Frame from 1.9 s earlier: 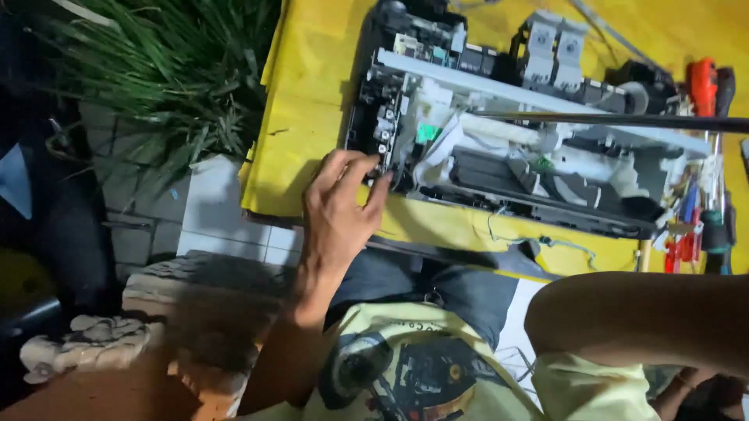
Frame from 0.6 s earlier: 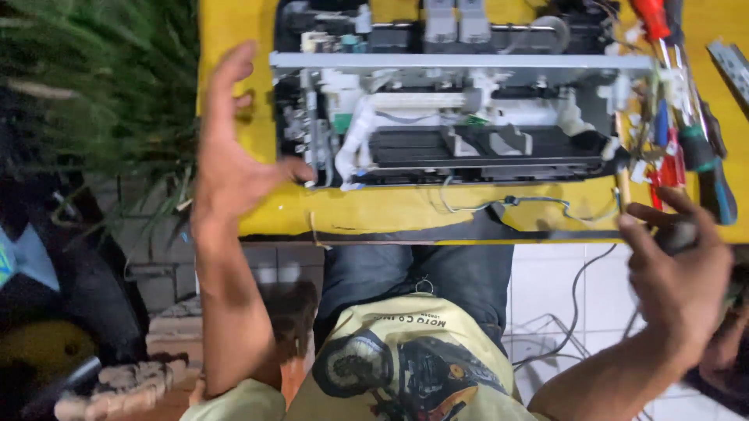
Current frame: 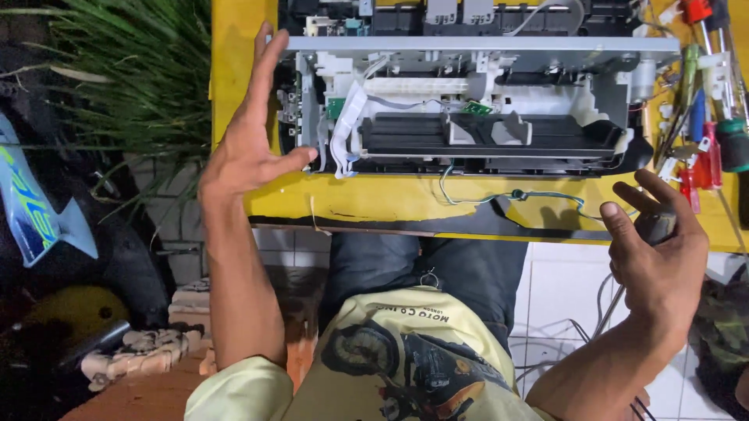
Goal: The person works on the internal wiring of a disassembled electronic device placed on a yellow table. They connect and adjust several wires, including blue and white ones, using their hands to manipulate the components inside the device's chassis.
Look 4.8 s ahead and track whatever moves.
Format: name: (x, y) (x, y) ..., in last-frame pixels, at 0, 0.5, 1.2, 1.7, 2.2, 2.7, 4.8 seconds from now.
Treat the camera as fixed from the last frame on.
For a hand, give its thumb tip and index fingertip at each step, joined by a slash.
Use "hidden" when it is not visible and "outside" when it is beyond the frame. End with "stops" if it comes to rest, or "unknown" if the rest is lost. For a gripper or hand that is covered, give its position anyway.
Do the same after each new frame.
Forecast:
disassembled printer chassis: (466, 88) (463, 87) (455, 89) (456, 112) (451, 121) (453, 112) (481, 112)
long dark-handled screwdriver: (632, 269) (616, 258) (605, 242) (618, 248) (737, 282) (678, 221) hidden
left hand: (324, 149)/(276, 34) (287, 135)/(244, 39) (264, 105)/(262, 49) (293, 155)/(266, 102) (293, 188)/(276, 141) (295, 180)/(278, 134) (491, 208)/(448, 166)
right hand: (610, 204)/(641, 173) (596, 191)/(633, 163) (604, 170)/(620, 166) (622, 175)/(648, 159) outside (567, 169)/(553, 137) unknown

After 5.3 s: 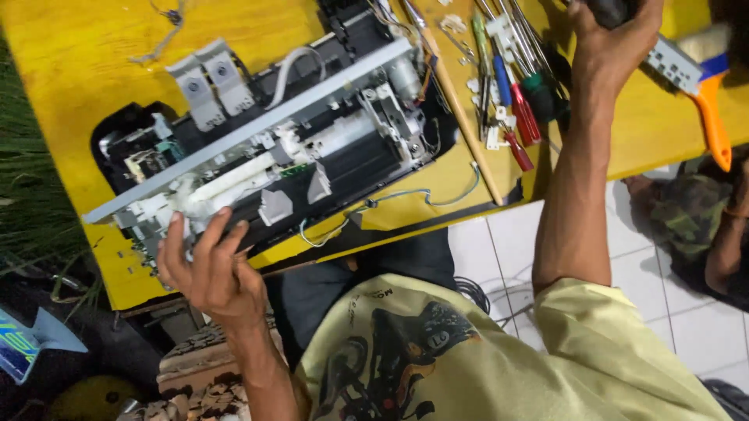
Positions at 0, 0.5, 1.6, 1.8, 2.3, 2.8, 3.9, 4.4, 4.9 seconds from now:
disassembled printer chassis: (275, 152) (254, 163) (254, 181) stops
blue and white wire harness: (372, 203) (372, 203) (350, 212) (342, 228) (348, 238) (413, 261) (363, 269) (319, 299) (314, 236)
left hand: (237, 253)/(246, 227) (217, 262)/(225, 227) (295, 266)/(305, 265) (285, 275)/(304, 275) (286, 270)/(299, 266) (345, 268)/(357, 266) (316, 262)/(326, 247) (258, 273)/(273, 255) (298, 277)/(305, 258)

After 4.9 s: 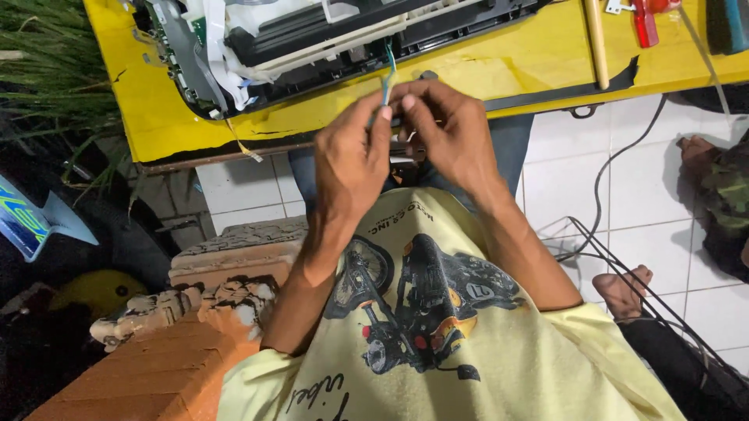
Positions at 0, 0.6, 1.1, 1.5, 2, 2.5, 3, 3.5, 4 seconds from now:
blue and white wire harness: (385, 94) (359, 91) (374, 86) (363, 66) (373, 54) (359, 50) (355, 53) (358, 47) (354, 53)
left hand: (379, 114)/(390, 93) (377, 99)/(357, 73) (374, 84)/(376, 75) (357, 75)/(353, 72) (371, 71)/(368, 59) (351, 55)/(350, 56) (348, 51)/(347, 60) (353, 55)/(353, 70) (350, 61)/(352, 76)
right hand: (404, 99)/(392, 95) (373, 60)/(374, 84) (390, 67)/(385, 48) (405, 59)/(406, 49) (385, 47)/(391, 30) (380, 39)/(388, 36) (381, 37)/(387, 38) (382, 34)/(383, 52) (393, 34)/(395, 58)

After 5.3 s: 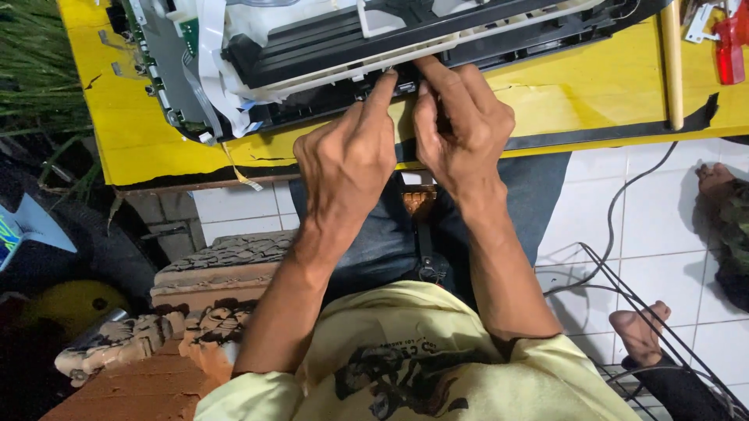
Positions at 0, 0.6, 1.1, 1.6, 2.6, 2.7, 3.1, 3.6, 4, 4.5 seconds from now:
blue and white wire harness: (392, 72) (344, 118) (339, 123) (340, 123) (352, 79) (351, 78) (347, 83) (334, 93) (357, 80) (367, 74)
left hand: (373, 103)/(387, 73) (363, 91)/(366, 85) (355, 85)/(356, 90) (355, 101)/(351, 100) (347, 80)/(343, 86) (343, 80)/(340, 94) (341, 90)/(336, 111) (338, 93)/(333, 96) (339, 85)/(346, 83) (347, 71)/(359, 70)
right hand: (429, 80)/(419, 57) (417, 99)/(407, 78) (376, 147)/(376, 78) (366, 151)/(374, 78) (364, 157)/(371, 82) (365, 156)/(370, 84) (385, 136)/(387, 80) (379, 130)/(376, 79) (376, 136)/(376, 82) (388, 119)/(387, 75)

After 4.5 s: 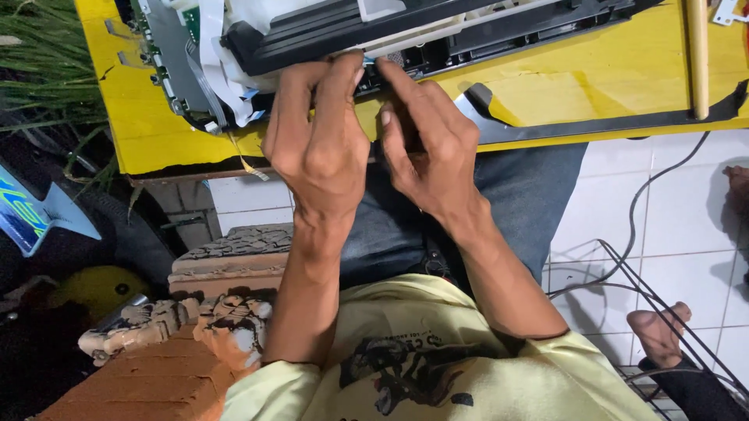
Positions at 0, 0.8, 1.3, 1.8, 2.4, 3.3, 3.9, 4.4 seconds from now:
blue and white wire harness: (365, 62) (365, 72) (368, 70) (372, 66) (370, 78) (361, 71) (368, 63) (371, 62)
left hand: (344, 58)/(356, 57) (360, 98)/(358, 91) (361, 94)/(363, 88) (349, 93)/(362, 72) (362, 101)/(372, 91) (340, 83)/(343, 83) (355, 67)/(353, 78) (358, 68)/(354, 78)
right hand: (388, 108)/(385, 62) (382, 107)/(378, 61) (380, 107)/(377, 60) (392, 106)/(384, 63) (371, 102)/(375, 64) (374, 128)/(380, 69) (364, 135)/(384, 67) (444, 102)/(425, 54)

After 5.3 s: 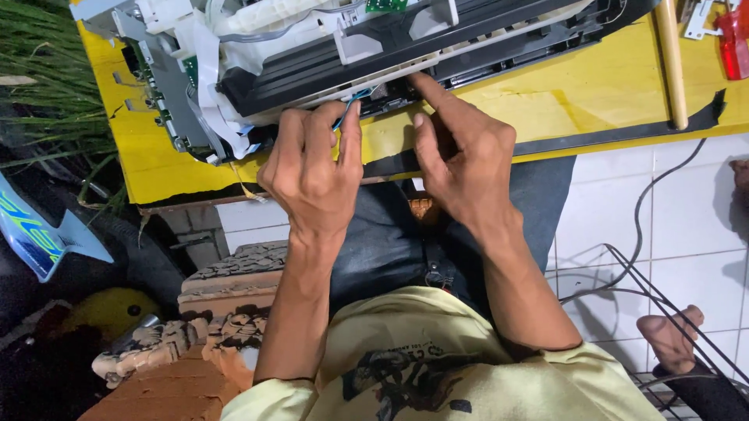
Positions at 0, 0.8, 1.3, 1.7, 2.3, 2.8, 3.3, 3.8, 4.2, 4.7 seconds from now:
blue and white wire harness: (353, 101) (351, 100) (352, 99) (346, 97) (328, 113) (327, 112) (328, 112) (324, 103) (304, 130) (303, 117)
left hand: (353, 99)/(340, 112) (350, 97)/(340, 110) (338, 101)/(333, 104) (329, 113)/(333, 106) (321, 123)/(324, 117) (321, 124)/(324, 122) (315, 123)/(314, 124) (302, 104)/(307, 112) (305, 108)/(302, 108) (294, 127)/(286, 127)
right hand: (418, 116)/(418, 76) (389, 131)/(382, 89) (373, 145)/(365, 106) (376, 140)/(360, 100) (373, 139)/(352, 102) (354, 152)/(333, 121) (355, 150)/(325, 121) (350, 148)/(327, 111) (358, 151)/(332, 112) (349, 160)/(324, 123)

